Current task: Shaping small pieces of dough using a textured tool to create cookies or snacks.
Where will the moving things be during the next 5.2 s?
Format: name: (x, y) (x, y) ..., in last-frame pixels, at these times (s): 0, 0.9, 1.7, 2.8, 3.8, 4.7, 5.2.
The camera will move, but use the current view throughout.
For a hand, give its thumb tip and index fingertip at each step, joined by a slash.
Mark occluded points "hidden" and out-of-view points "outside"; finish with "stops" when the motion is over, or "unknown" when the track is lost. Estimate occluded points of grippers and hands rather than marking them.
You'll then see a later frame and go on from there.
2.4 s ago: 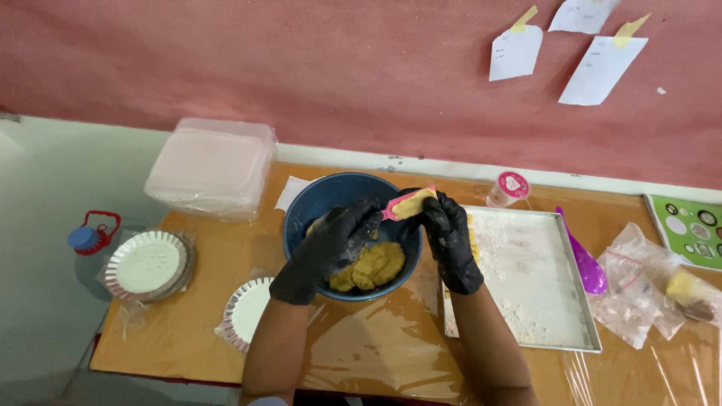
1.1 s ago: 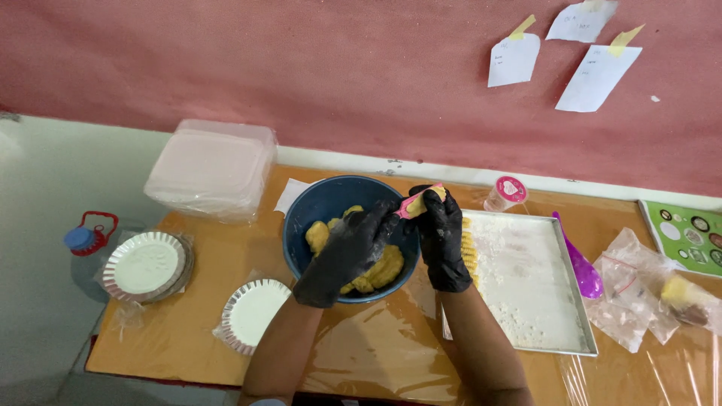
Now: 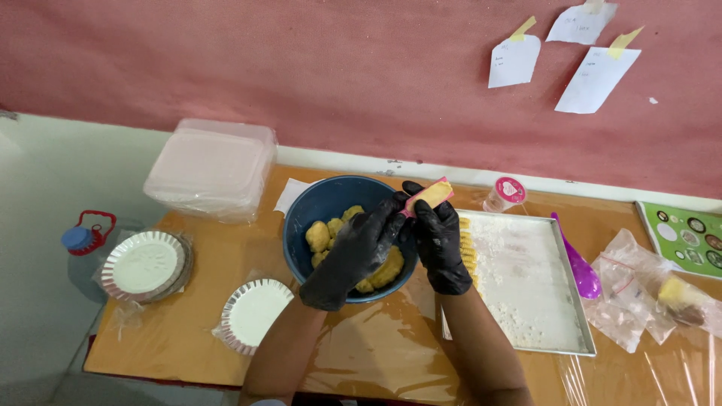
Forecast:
pink ridged shaping paddle: (426, 198) (421, 195) (420, 191) (386, 210) (387, 209) (392, 205) (384, 200)
yellow dough piece: (432, 195) (424, 194) (427, 185) (386, 210) (386, 209) (391, 204) (381, 196)
left hand: (407, 218)/(404, 195) (399, 221)/(394, 199) (386, 203)/(386, 196) (391, 204)/(386, 189) (381, 193)/(379, 186) (391, 201)/(386, 190) (386, 186)/(383, 187)
right hand: (410, 194)/(411, 189) (396, 210)/(404, 190) (406, 209)/(404, 192) (405, 236)/(407, 214) (399, 231)/(396, 214) stops

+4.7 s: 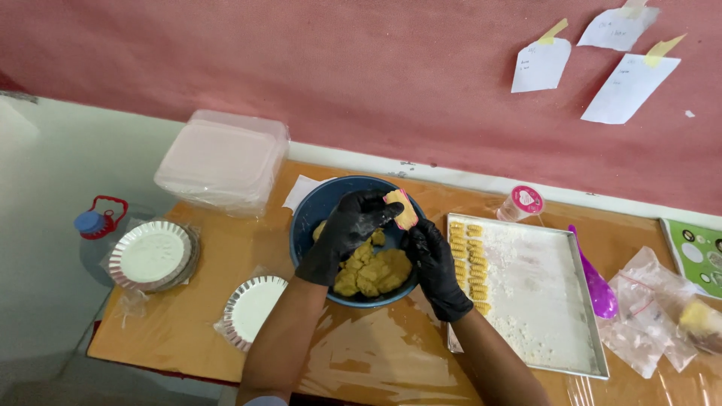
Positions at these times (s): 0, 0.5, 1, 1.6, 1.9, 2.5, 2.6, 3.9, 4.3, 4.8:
yellow dough piece: (400, 210) (391, 200) stops
left hand: (401, 207)/(396, 195) (397, 191)/(394, 192) (407, 196)/(390, 213) (409, 203)/(384, 222) (411, 206)/(392, 220) (410, 214)/(397, 210) (410, 214)/(398, 206) (406, 218)/(369, 152) (410, 218)/(372, 151) (412, 222)/(377, 151)

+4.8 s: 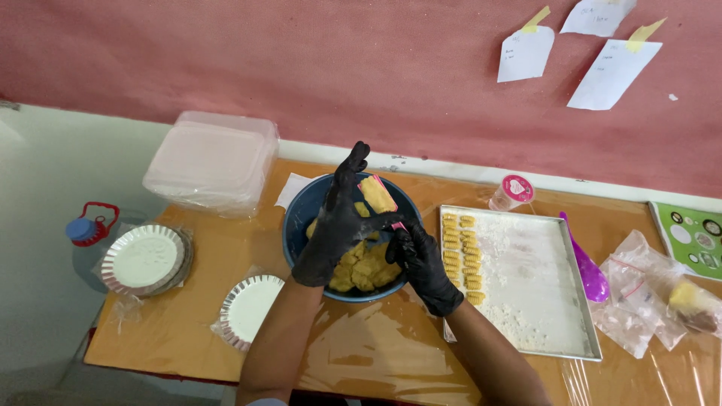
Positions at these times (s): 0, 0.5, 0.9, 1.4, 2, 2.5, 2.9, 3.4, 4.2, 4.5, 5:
pink ridged shaping paddle: (381, 200) (380, 200) (381, 201) (380, 201) (380, 201) (401, 193) (396, 189) (411, 233) (403, 234) (403, 230) (405, 222)
yellow dough piece: (377, 195) (375, 195) (374, 191) (369, 188) (366, 187) (396, 178) (401, 170) (426, 233) (425, 229) (427, 230) (436, 224)
left hand: (402, 216)/(364, 146) (407, 213)/(366, 150) (391, 201)/(357, 147) (386, 196)/(352, 146) (381, 193)/(348, 146) (353, 174)/(361, 159) (391, 219)/(396, 202) (390, 234)/(394, 221) (381, 237)/(386, 223) (381, 234)/(381, 219) (378, 229)/(380, 215)
right hand: (402, 232)/(392, 214) (402, 235)/(395, 212) (400, 237)/(393, 215) (402, 234)/(394, 214) (399, 233)/(391, 215) (412, 228)/(401, 214) (391, 247)/(386, 223) (407, 245)/(414, 200) (412, 239)/(417, 210) (417, 238)/(422, 208) (438, 225)/(437, 205)

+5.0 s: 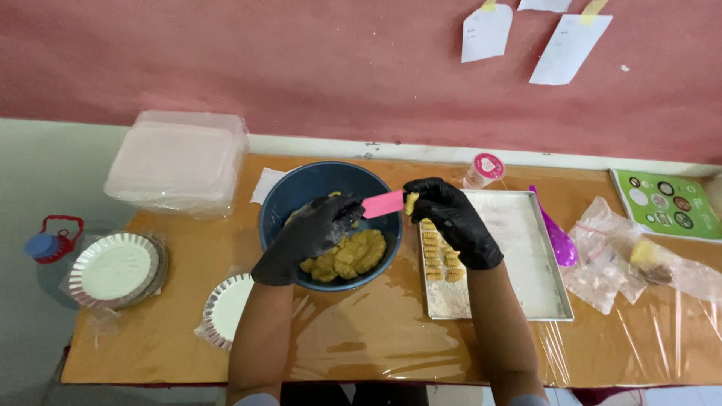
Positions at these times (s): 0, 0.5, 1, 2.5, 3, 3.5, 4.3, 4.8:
pink ridged shaping paddle: (381, 204) (376, 184) (366, 182) (325, 150) (324, 153) (326, 155) (338, 183) (341, 197)
yellow dough piece: (411, 203) (481, 238) (468, 202) (459, 199) stops
left hand: (355, 214)/(356, 200) (349, 196)/(350, 186) (341, 194)/(341, 182) (310, 172)/(311, 163) (308, 178)/(313, 168) (307, 176)/(315, 174) (350, 205)/(341, 178) (373, 201)/(366, 176)
right hand: (413, 204)/(411, 185) (484, 240)/(485, 222) (466, 209)/(466, 194) (354, 219)/(344, 205) (347, 225)/(351, 210) (347, 222)/(347, 197) (367, 200)/(368, 171) (372, 194)/(374, 174)

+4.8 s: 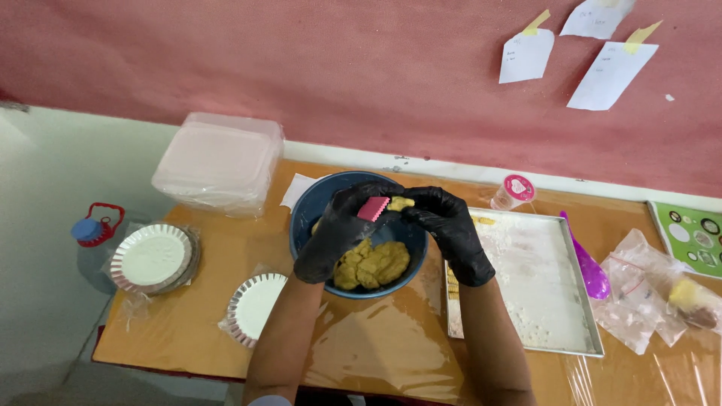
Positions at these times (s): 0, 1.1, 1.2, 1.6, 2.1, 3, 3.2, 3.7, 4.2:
pink ridged shaping paddle: (372, 209) (356, 194) (355, 192) (347, 186) (323, 174) (376, 200) (376, 198) (391, 183) (396, 195)
yellow dough piece: (399, 204) (399, 204) (399, 203) (398, 196) (397, 219) (398, 206) (406, 201) (422, 190) (399, 202)
left hand: (403, 215)/(398, 190) (386, 210)/(374, 204) (384, 207)/(373, 200) (388, 200)/(381, 187) (369, 195)/(352, 190) (392, 213)/(379, 196) (391, 216)/(375, 196) (382, 212)/(380, 185) (390, 213)/(390, 195)
right hand: (402, 208)/(405, 188) (404, 212)/(410, 195) (401, 210)/(408, 194) (404, 201)/(411, 192) (392, 225)/(392, 208) (399, 212)/(402, 199) (406, 206)/(410, 191) (418, 200)/(428, 180) (402, 207)/(404, 188)

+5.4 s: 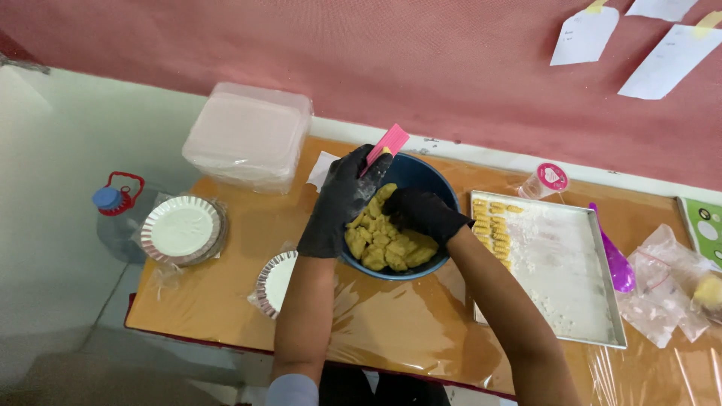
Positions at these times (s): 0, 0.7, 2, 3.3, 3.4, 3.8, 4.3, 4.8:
pink ridged shaping paddle: (387, 145) (424, 164) (446, 169) (436, 169) (431, 172) (433, 168) (441, 172) (438, 176)
yellow dough piece: (386, 151) (421, 173) (443, 185) (437, 183) (437, 182) (437, 178) hidden hidden
left hand: (391, 160)/(374, 153) (422, 180)/(417, 168) (426, 204)/(425, 173) (421, 190)/(421, 170) (438, 187)/(428, 174) (430, 183)/(423, 168) (428, 189)/(423, 171) (449, 185)/(444, 183)
right hand: (390, 221)/(387, 211) (440, 184)/(449, 171) (443, 192)/(453, 172) (448, 184)/(444, 167) (443, 184)/(447, 171) (440, 185)/(445, 164) (441, 188)/(451, 171) (445, 182)/(460, 163)

